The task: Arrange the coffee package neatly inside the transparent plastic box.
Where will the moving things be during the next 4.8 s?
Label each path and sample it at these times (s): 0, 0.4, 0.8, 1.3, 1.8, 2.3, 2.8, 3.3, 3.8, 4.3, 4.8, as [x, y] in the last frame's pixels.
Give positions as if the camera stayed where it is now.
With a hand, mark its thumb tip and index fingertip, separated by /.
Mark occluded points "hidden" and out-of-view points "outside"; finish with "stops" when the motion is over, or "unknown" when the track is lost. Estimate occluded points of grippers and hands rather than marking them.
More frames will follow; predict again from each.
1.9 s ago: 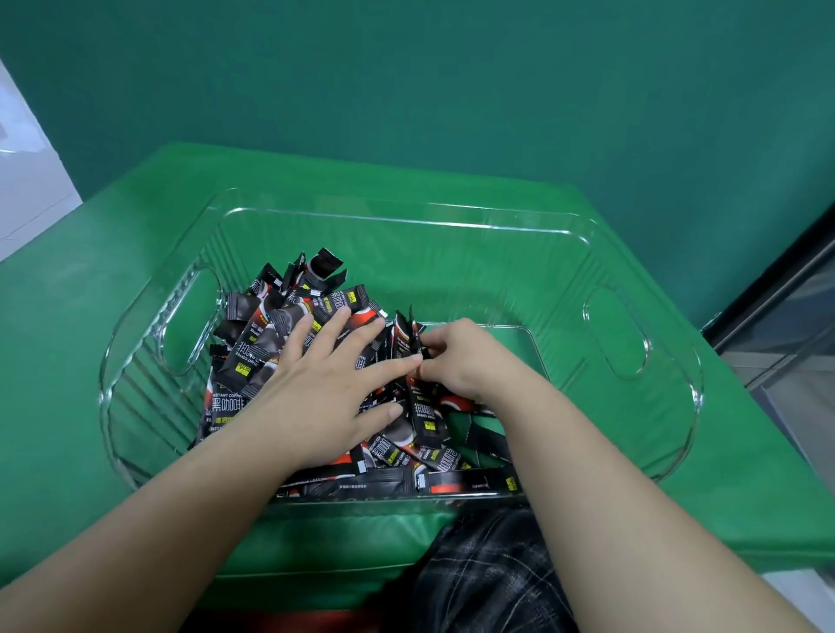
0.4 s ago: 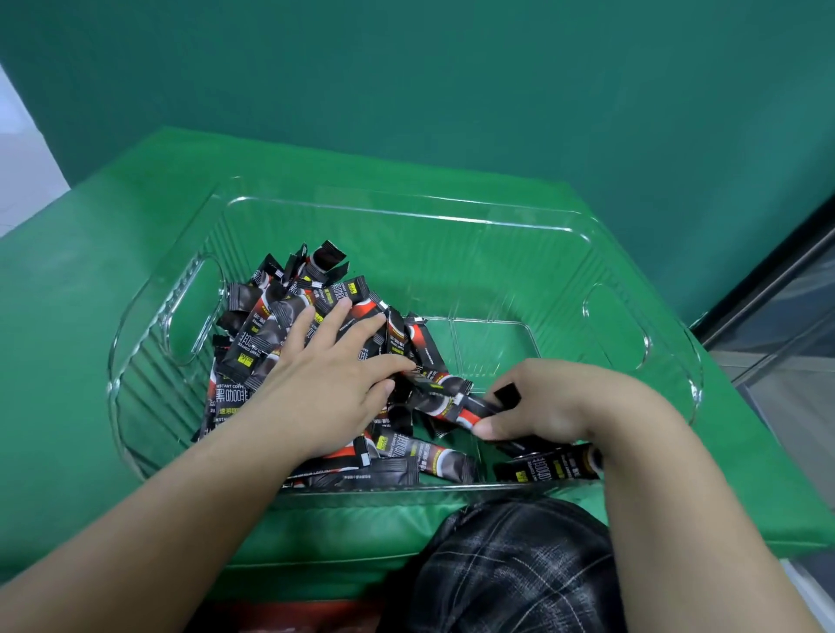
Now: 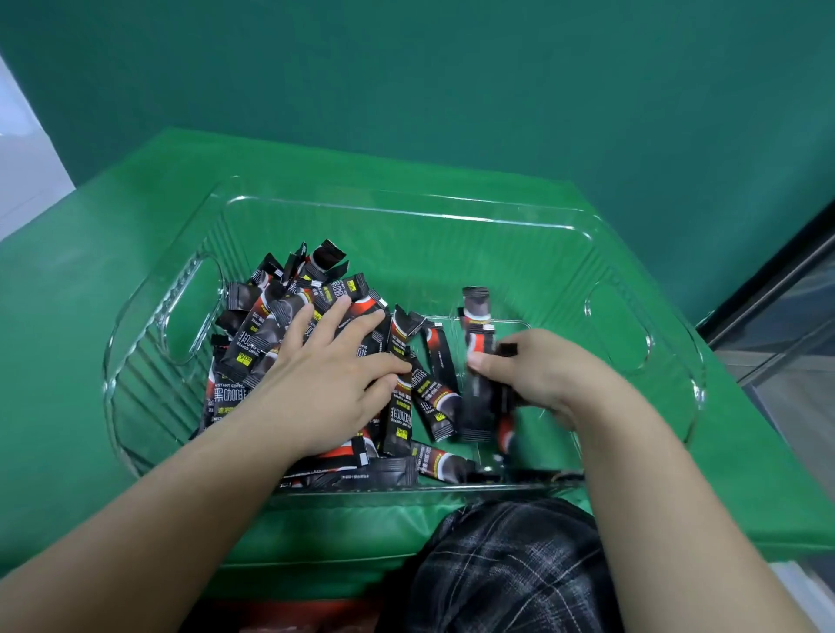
small bunch of black coffee sachets: [480, 365] [442, 410] [420, 414] hidden hidden hidden hidden hidden hidden hidden hidden
black and red coffee sachet: [524, 476] [524, 476] [524, 476] [506, 473] [489, 326] stops
black and red coffee sachet: [428, 459] [428, 459] [428, 459] [428, 459] [428, 459] [436, 453] [476, 367] [481, 360] [491, 351] [488, 334] [497, 325]
left hand: [398, 364]/[417, 350] [415, 386]/[408, 357] [446, 386]/[463, 346] [445, 410]/[444, 359] [436, 394]/[425, 351] [426, 381]/[428, 345] [425, 377]/[423, 349] [417, 398]/[426, 350] [419, 395]/[425, 351] [422, 384]/[422, 341] [424, 381]/[423, 340]
right hand: [454, 356]/[482, 387] [448, 403]/[453, 397] [432, 420]/[433, 417] [500, 484]/[485, 475] [495, 341]/[487, 303] [431, 470]/[445, 451] [501, 373]/[508, 322] [438, 388]/[474, 348] [438, 390]/[479, 345] [462, 349]/[501, 323] [426, 375]/[440, 315]

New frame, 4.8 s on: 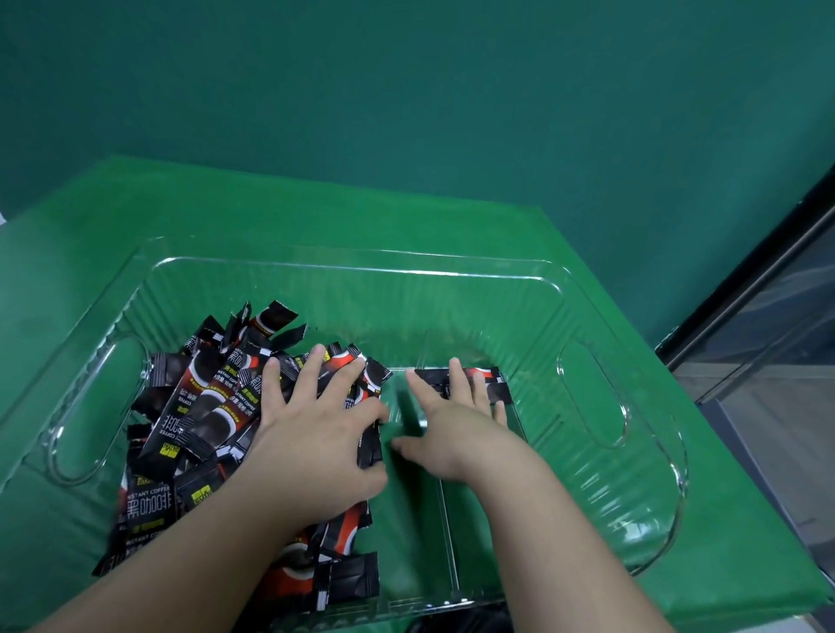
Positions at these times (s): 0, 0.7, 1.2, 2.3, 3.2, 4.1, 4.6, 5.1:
black and red coffee sachet: [466, 392] [467, 396] [458, 407] stops
black and red coffee sachet: hidden hidden [371, 394] [448, 431] [450, 429] [468, 427] [460, 431] [460, 431]
black and red coffee sachet: hidden hidden hidden [467, 403] [459, 461] [477, 452] stops
left hand: [388, 449]/[388, 399] [393, 452]/[390, 398] [392, 448]/[355, 328] [395, 450]/[366, 345] stops
right hand: [391, 439]/[407, 367] [388, 459]/[415, 379] [363, 401]/[373, 421] [487, 406]/[470, 408] [393, 507]/[422, 437] [401, 485]/[421, 409] [412, 504]/[451, 427] [411, 498]/[458, 425]

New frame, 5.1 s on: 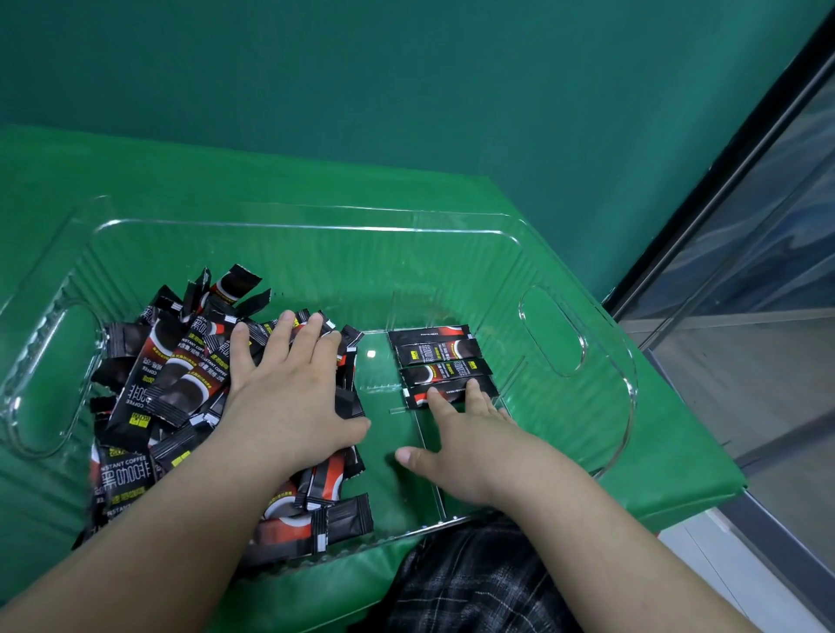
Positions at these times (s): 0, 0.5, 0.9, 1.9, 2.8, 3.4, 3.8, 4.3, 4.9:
black and red coffee sachet: hidden hidden [369, 332] [457, 419] [454, 417] [454, 417] [460, 415] stops
black and red coffee sachet: hidden hidden [353, 357] [425, 461] [452, 446] [453, 440] [457, 436] [471, 430] [469, 434]
left hand: [377, 406]/[337, 313] [377, 408]/[328, 299] stops
right hand: [394, 447]/[431, 378] [354, 378]/[383, 407] [365, 336]/[379, 355] [446, 398]/[435, 384] [488, 432]/[470, 398] [500, 418]/[470, 392] [368, 467]/[386, 429] [383, 461]/[412, 434] [398, 452]/[426, 408]

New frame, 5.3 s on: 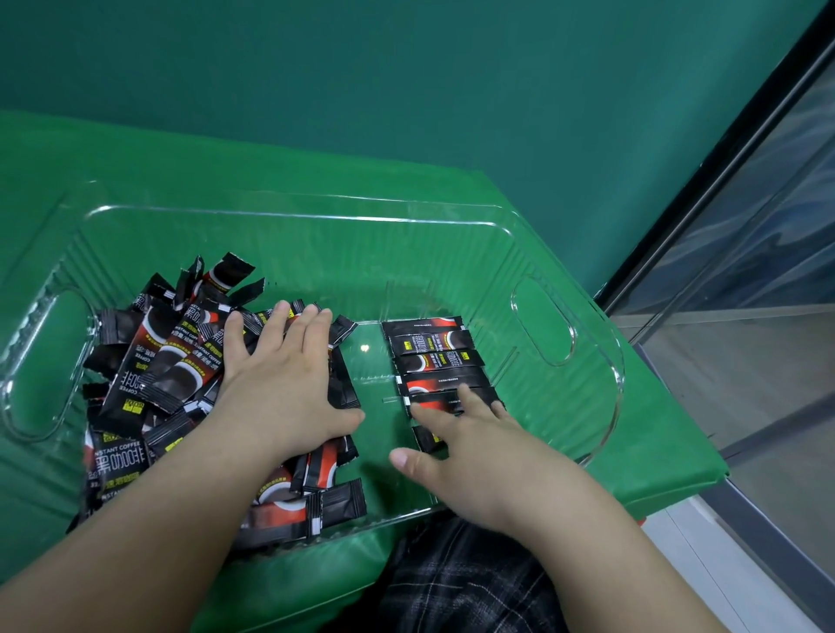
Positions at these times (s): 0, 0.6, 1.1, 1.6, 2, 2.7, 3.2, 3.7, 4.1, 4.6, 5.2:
black and red coffee sachet: [457, 424] [459, 424] [448, 426] [436, 427] stops
black and red coffee sachet: hidden hidden [339, 351] [411, 339] [465, 450] [448, 452] [461, 450] stops
black and red coffee sachet: hidden hidden hidden [340, 330] [340, 330] [340, 330] [340, 333] [343, 344] [385, 342] [469, 472] [463, 481]
left hand: [372, 400]/[326, 294] [373, 399]/[327, 293] [372, 402]/[324, 293] [370, 399]/[326, 292] [369, 400]/[325, 294] [368, 394]/[326, 294] [367, 394]/[316, 287] [365, 394]/[316, 288] [356, 394]/[316, 290] stops
right hand: [388, 450]/[409, 396] [399, 436]/[418, 411] [348, 351]/[356, 355] [414, 344]/[423, 348] [463, 432]/[452, 416] [428, 461]/[396, 453] [358, 350]/[334, 318] [343, 372]/[365, 348] [391, 331]/[396, 336] [486, 453]/[486, 453] [417, 478]/[394, 481]

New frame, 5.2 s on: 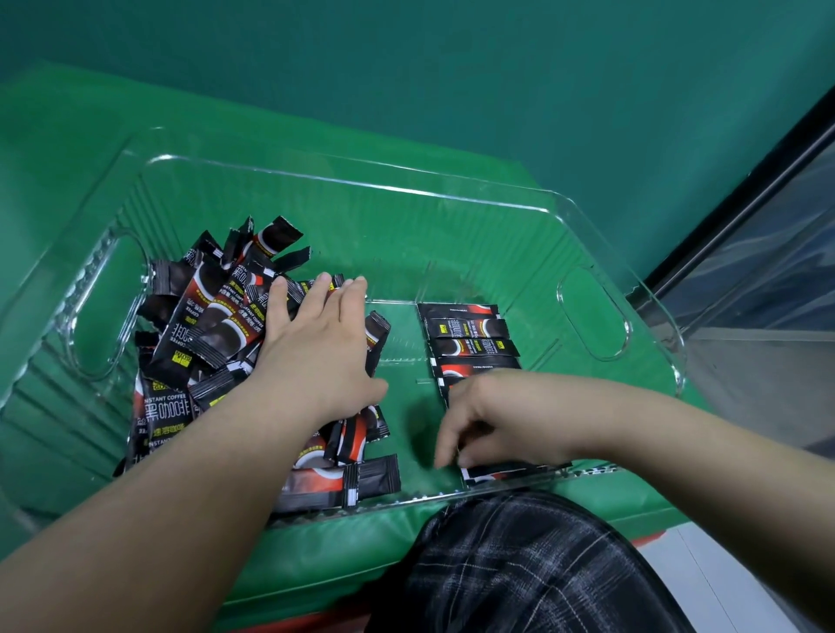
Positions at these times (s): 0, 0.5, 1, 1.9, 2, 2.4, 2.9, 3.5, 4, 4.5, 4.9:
black and red coffee sachet: [510, 467] [504, 461] [496, 453] stops
black and red coffee sachet: [369, 478] [368, 480] [473, 316] [460, 310] stops
black and red coffee sachet: hidden hidden [374, 334] [374, 334] [374, 334] [374, 334] [380, 335] [455, 321] [479, 328] hidden hidden
black and red coffee sachet: hidden hidden hidden hidden hidden hidden hidden [380, 349] [380, 351] [410, 347] [455, 328]
right hand: [450, 461]/[426, 462] [365, 479]/[364, 472] [510, 301]/[506, 315] [383, 343]/[414, 305] [389, 341]/[416, 302] [394, 313]/[402, 291] [382, 314]/[376, 321] [422, 340]/[420, 303] [389, 345]/[386, 316] [452, 316]/[445, 327] [458, 341]/[462, 309]

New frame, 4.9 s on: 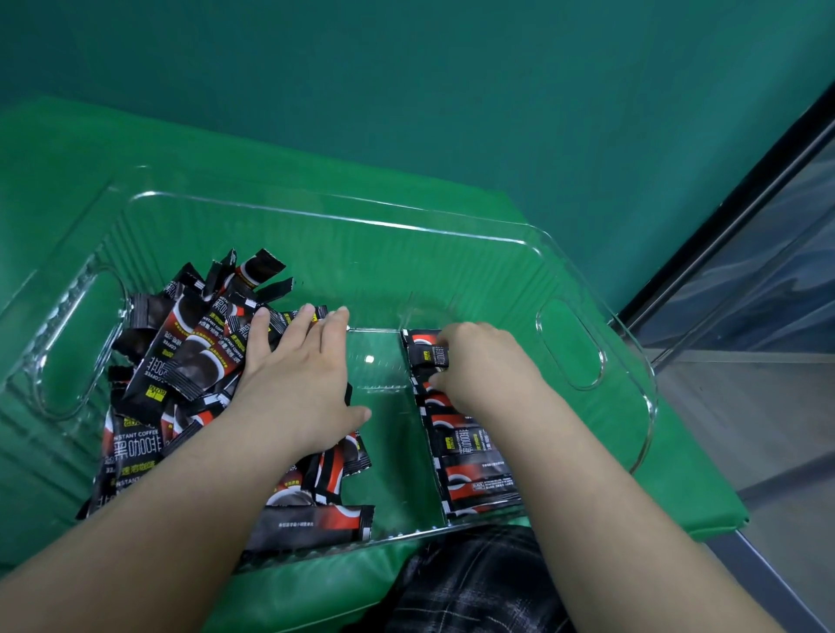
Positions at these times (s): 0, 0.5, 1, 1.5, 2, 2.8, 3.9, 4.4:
pair of black and red coffee sachets: hidden [331, 462] [336, 447] [363, 419] [383, 388] [406, 370] [455, 381] [457, 381]
left hand: [376, 396]/[342, 295] [377, 396]/[341, 294] [358, 367]/[333, 290] [364, 351]/[363, 366] [378, 410]/[355, 354] [377, 405]/[356, 317] stops
right hand: [440, 369]/[445, 338] [395, 372]/[436, 347] [310, 448]/[387, 441] [349, 424]/[383, 440] [402, 376]/[396, 374] [434, 382]/[426, 383] [457, 390]/[463, 368] [501, 391]/[465, 375]

